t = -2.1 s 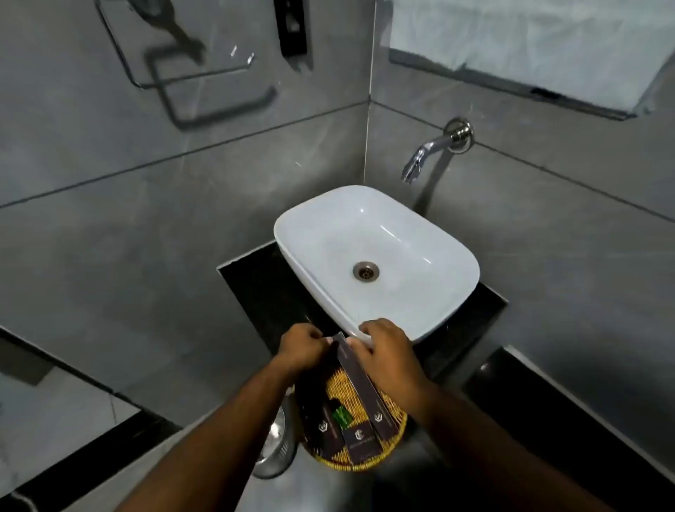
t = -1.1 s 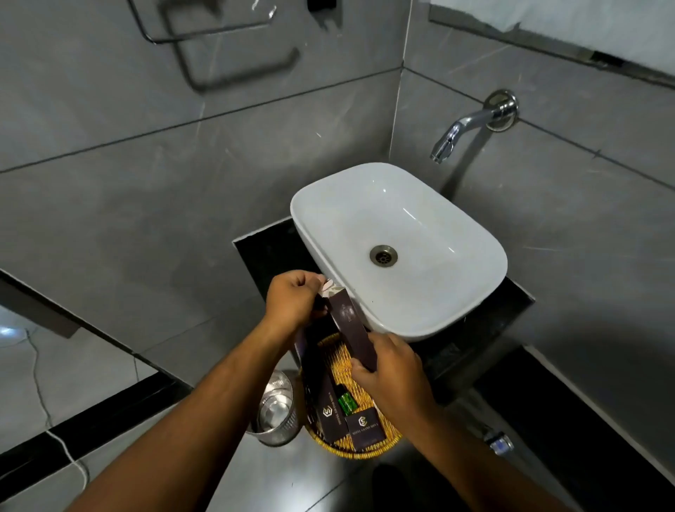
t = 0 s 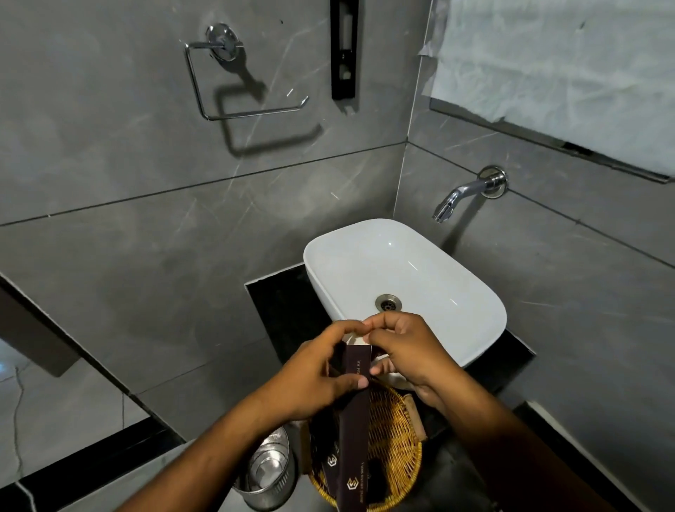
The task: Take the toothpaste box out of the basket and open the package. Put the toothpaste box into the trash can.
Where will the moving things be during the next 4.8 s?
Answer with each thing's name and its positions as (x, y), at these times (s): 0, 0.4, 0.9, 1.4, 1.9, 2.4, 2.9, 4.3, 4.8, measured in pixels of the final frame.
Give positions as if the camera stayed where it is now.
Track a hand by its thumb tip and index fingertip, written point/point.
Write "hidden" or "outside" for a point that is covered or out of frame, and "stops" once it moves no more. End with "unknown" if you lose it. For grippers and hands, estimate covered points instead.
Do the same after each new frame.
long dark brown toothpaste box: (354, 424) (372, 433) (370, 433) (345, 375) (318, 323) (314, 340) (252, 316) (234, 418) (266, 454)
white toothbrush: hidden hidden hidden hidden hidden hidden (389, 331) hidden (355, 413)
left hand: (368, 378)/(371, 328) (368, 381)/(347, 348) (364, 360)/(346, 347) (349, 382)/(355, 361) (331, 316)/(339, 313) (329, 329)/(338, 327) (240, 322)/(251, 315) (240, 423)/(233, 419) (252, 442)/(243, 440)
right hand: (366, 335)/(356, 334) (369, 342)/(358, 339) (356, 341)/(359, 343) (404, 331)/(405, 327) (379, 349)/(358, 359) (366, 335)/(360, 348) (428, 287)/(429, 308) (338, 392)/(335, 386) (337, 385)/(334, 383)

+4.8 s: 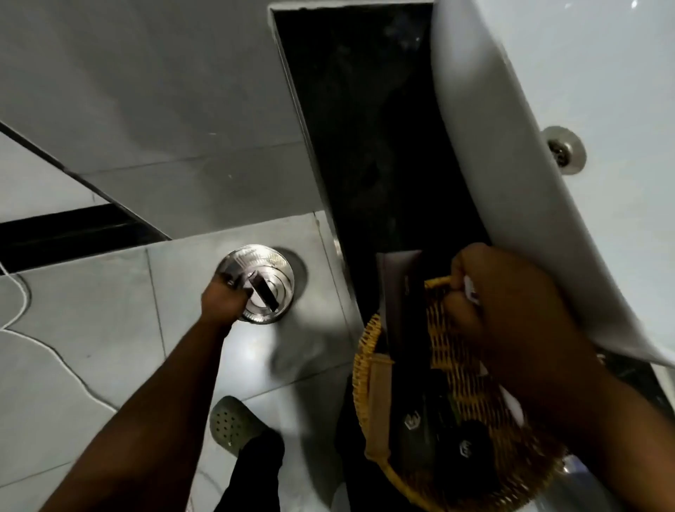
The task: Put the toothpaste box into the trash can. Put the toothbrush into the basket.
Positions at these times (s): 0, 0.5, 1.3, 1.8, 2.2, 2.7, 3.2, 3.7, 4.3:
white toothbrush: (487, 364) (521, 388) (594, 438) (578, 437) (527, 402) (503, 390) (497, 368) (493, 376) (502, 401)
small toothpaste tube with red cap: hidden hidden hidden hidden hidden hidden (484, 388) (448, 372) (579, 431)
left hand: (252, 288)/(240, 280) (471, 423)/(499, 399) (598, 457)/(554, 462) (562, 442)/(568, 463) (531, 426)/(535, 427) (503, 412)/(505, 393) (490, 359)/(500, 343) (443, 345)/(464, 335) (531, 376)/(551, 376)
right hand: (451, 292)/(458, 294) (518, 295)/(540, 307) (641, 294)/(663, 307) (636, 304)/(638, 310) (552, 409)/(552, 443) (511, 398)/(510, 408) (516, 374)/(498, 379) (482, 381)/(464, 360) (591, 396)/(603, 408)

